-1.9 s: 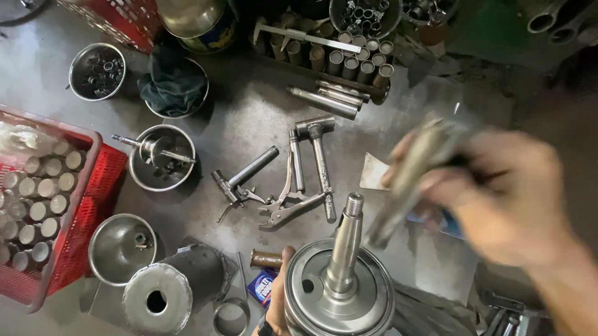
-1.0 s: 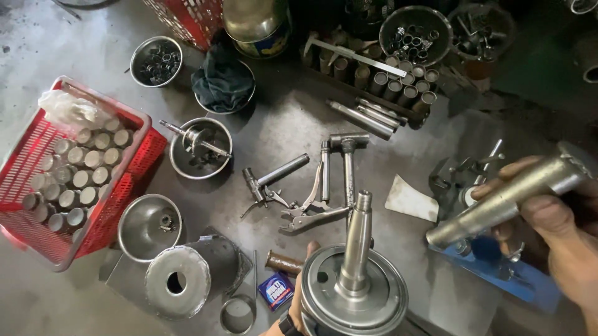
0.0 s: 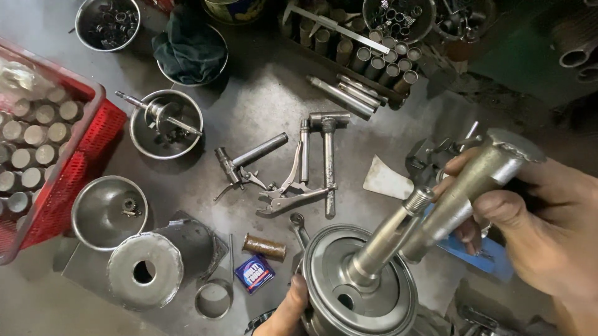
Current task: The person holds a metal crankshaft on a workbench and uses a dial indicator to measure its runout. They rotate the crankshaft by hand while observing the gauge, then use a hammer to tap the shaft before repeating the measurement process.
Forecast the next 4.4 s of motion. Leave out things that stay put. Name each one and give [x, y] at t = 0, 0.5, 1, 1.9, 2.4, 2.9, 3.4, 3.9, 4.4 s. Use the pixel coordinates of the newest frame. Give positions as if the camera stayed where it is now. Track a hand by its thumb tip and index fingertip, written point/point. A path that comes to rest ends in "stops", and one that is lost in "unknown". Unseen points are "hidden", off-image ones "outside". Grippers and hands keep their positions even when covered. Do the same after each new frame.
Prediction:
steel crankshaft with connecting rod: [355, 278] [366, 282] [357, 264] [286, 228] [364, 236] [447, 245] [535, 254] [478, 237] [475, 236]
thick steel rod with flared end: [467, 194] [468, 198] [498, 164] [328, 207] [292, 216] stops
right hand: [479, 192]/[457, 168] [497, 206]/[469, 181] [512, 158]/[493, 145] [298, 232]/[295, 223] unknown

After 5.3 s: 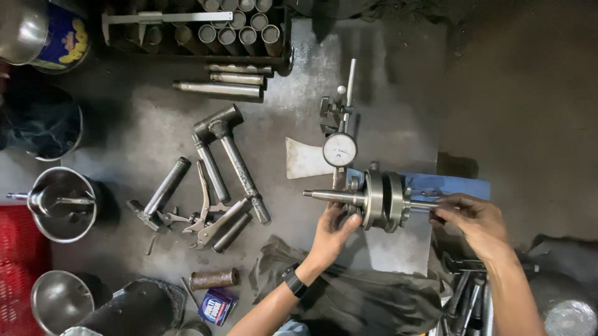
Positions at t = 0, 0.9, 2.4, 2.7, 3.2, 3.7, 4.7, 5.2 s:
steel crankshaft with connecting rod: [383, 201] [382, 203] [386, 203] [388, 210] stops
left hand: [357, 219]/[355, 199] [356, 221]/[355, 208] [333, 134]/[322, 93] [332, 133]/[326, 99] [334, 135]/[327, 99] [334, 135]/[326, 98] [334, 134]/[325, 97] [329, 135]/[321, 100]
right hand: [441, 211]/[438, 204] [439, 219]/[442, 206] [453, 208]/[447, 198] [472, 204]/[451, 201] [469, 209]/[451, 218] [450, 222]/[450, 211] [458, 213]/[450, 209] [456, 216]/[458, 213]

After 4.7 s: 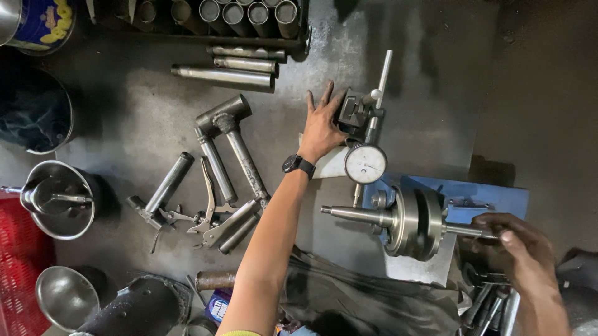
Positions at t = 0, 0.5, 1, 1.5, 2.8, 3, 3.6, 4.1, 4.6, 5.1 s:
steel crankshaft with connecting rod: [413, 222] [413, 219] [394, 202] [411, 206] [413, 204] [410, 204] [410, 203] [403, 198] [408, 201] [409, 199]
left hand: [354, 132]/[346, 89] [348, 134]/[341, 93] [352, 220]/[351, 203] [370, 217]/[372, 201] [375, 213]/[378, 201] [375, 214]/[378, 201] [376, 221]/[373, 196] [386, 231]/[374, 199] stops
right hand: [496, 232]/[485, 224] [489, 231]/[490, 226] [443, 202]/[446, 206] [460, 204]/[465, 187] [413, 212]/[415, 182] [412, 210]/[416, 176] [454, 197]/[452, 171] [486, 211]/[476, 218] [501, 233]/[490, 205] [495, 214]/[485, 214]

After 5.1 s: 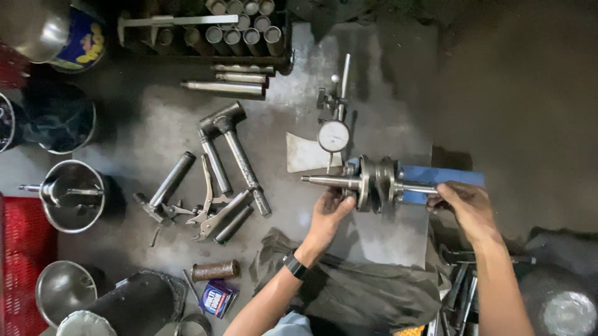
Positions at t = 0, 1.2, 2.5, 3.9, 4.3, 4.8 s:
steel crankshaft with connecting rod: [377, 185] [377, 186] [386, 201] [387, 203] [389, 205] [385, 200]
left hand: [351, 201]/[347, 182] [348, 203]/[345, 184] [327, 132]/[322, 98] stops
right hand: [441, 187]/[436, 190] [479, 178]/[442, 174] [429, 180]/[434, 200] [461, 196]/[447, 206] [447, 212]/[450, 209] [453, 196]/[444, 194]

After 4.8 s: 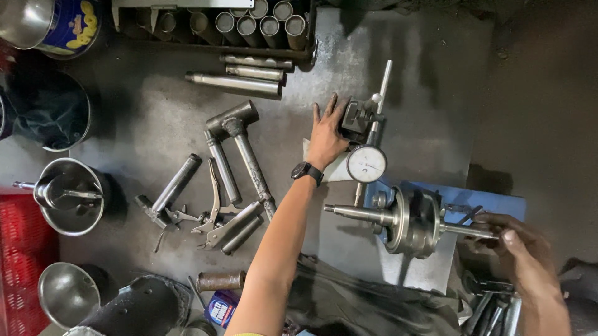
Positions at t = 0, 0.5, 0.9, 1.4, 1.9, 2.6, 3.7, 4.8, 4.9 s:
left hand: [351, 134]/[348, 99] [353, 134]/[350, 99] [357, 137]/[349, 100] [359, 226]/[352, 203] [381, 246]/[368, 205] [370, 241]/[362, 206] [352, 133]/[346, 100] [345, 135]/[345, 102] [345, 136]/[345, 103]
right hand: [499, 229]/[484, 220] [491, 232]/[489, 231] [485, 237]/[485, 230] [505, 232]/[489, 222] [480, 238]/[482, 231] [498, 233]/[481, 224] [489, 222]/[481, 229] [477, 235]/[474, 224] [486, 232]/[474, 223]

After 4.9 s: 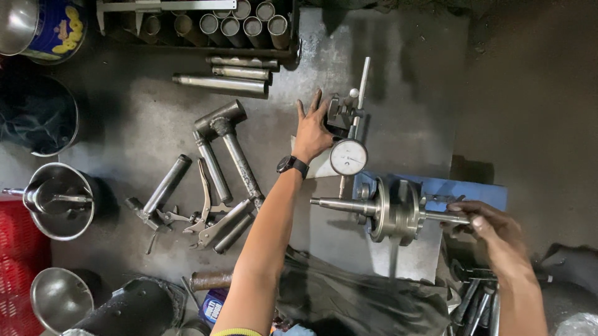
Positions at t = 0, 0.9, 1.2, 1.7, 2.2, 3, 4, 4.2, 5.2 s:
steel crankshaft with connecting rod: [395, 211] [394, 208] [394, 208] [395, 208] [394, 210] [499, 288] outside outside [406, 212]
left hand: [333, 133]/[331, 100] [331, 157]/[312, 127] [335, 223]/[338, 216] [340, 230]/[345, 223] [346, 217]/[347, 209] [568, 279]/[551, 269] [420, 257]/[424, 231] [445, 277]/[451, 254] [351, 214]/[353, 216]
right hand: [470, 218]/[459, 211] [455, 230]/[461, 209] [466, 215]/[460, 223] [463, 228]/[465, 201] [466, 217]/[457, 201] [503, 309]/[508, 252] outside outside [460, 225]/[456, 210]

